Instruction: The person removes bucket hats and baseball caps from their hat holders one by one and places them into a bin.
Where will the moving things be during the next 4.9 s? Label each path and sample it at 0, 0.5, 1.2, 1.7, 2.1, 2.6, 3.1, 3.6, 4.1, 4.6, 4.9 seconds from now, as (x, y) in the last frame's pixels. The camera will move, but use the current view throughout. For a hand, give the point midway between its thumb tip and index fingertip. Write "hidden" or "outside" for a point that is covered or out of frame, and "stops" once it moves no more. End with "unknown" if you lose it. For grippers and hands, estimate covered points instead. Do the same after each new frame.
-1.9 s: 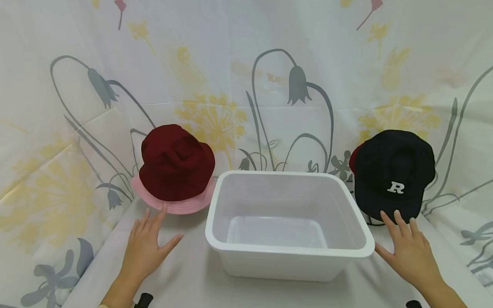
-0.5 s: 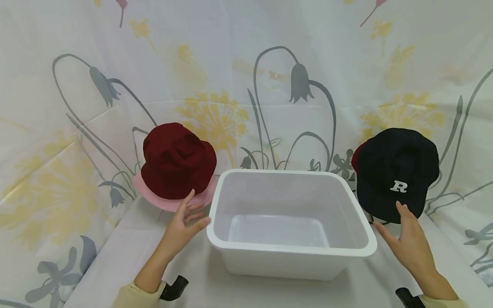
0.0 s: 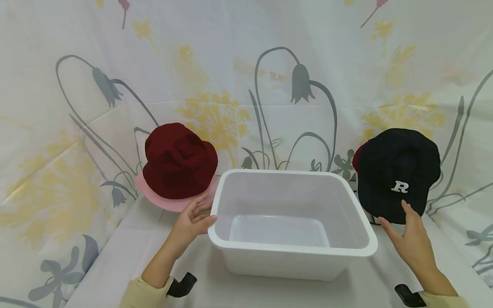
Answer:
right hand: (395, 210) (401, 207) (411, 198) (416, 193) (419, 191) (427, 188) (432, 181) (432, 173) (434, 177) (435, 174) (437, 169)

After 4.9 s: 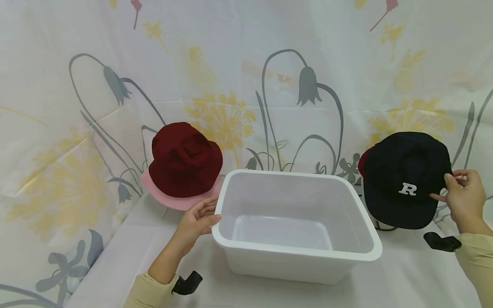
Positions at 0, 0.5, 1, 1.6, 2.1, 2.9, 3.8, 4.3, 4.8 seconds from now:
black baseball cap with white R: (405, 176) (408, 175) (411, 169) (412, 163) (407, 161) (396, 159) (384, 157) (367, 158) (351, 159)
right hand: (445, 175) (451, 170) (458, 163) (464, 152) (460, 147) (453, 143) (441, 140) (424, 140) (406, 141)

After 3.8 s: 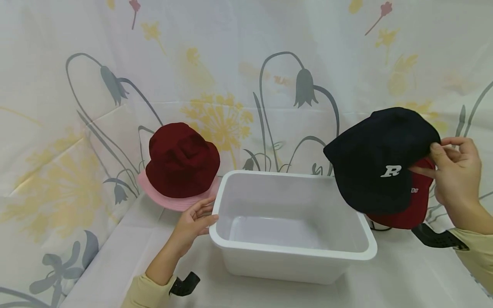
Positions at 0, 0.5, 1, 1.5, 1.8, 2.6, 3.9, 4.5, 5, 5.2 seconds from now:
black baseball cap with white R: (379, 157) (362, 158) (346, 160) (327, 164) (317, 169) (297, 187) (278, 205) (272, 213) (267, 220) (267, 221)
right hand: (433, 141) (417, 141) (400, 142) (380, 145) (367, 149) (340, 160) (302, 172) (285, 180) (274, 193) (272, 196)

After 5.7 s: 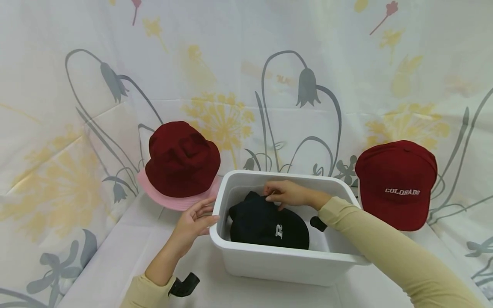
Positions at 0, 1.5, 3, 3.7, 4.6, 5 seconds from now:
right hand: (268, 198) (256, 221) (249, 212) (254, 203) (269, 201) (278, 199)

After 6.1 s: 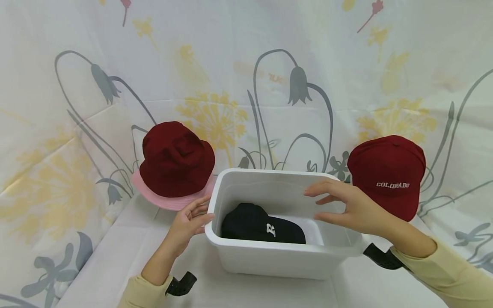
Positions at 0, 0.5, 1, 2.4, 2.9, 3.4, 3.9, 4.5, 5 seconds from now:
right hand: (313, 207) (332, 211) (350, 212) (371, 209) (377, 205) (383, 201) (390, 192) (396, 181) (406, 171)

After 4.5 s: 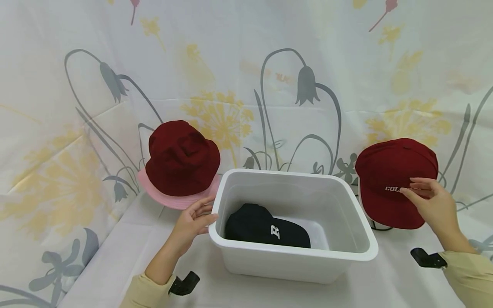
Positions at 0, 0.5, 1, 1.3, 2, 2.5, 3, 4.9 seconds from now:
red Colorado baseball cap: (396, 179) (396, 179) (396, 179) (396, 179) (397, 180) (400, 177) (405, 172) (394, 164)
right hand: (406, 185) (418, 176) (431, 171) (430, 171) (435, 170) (443, 162) (453, 154) (461, 141)

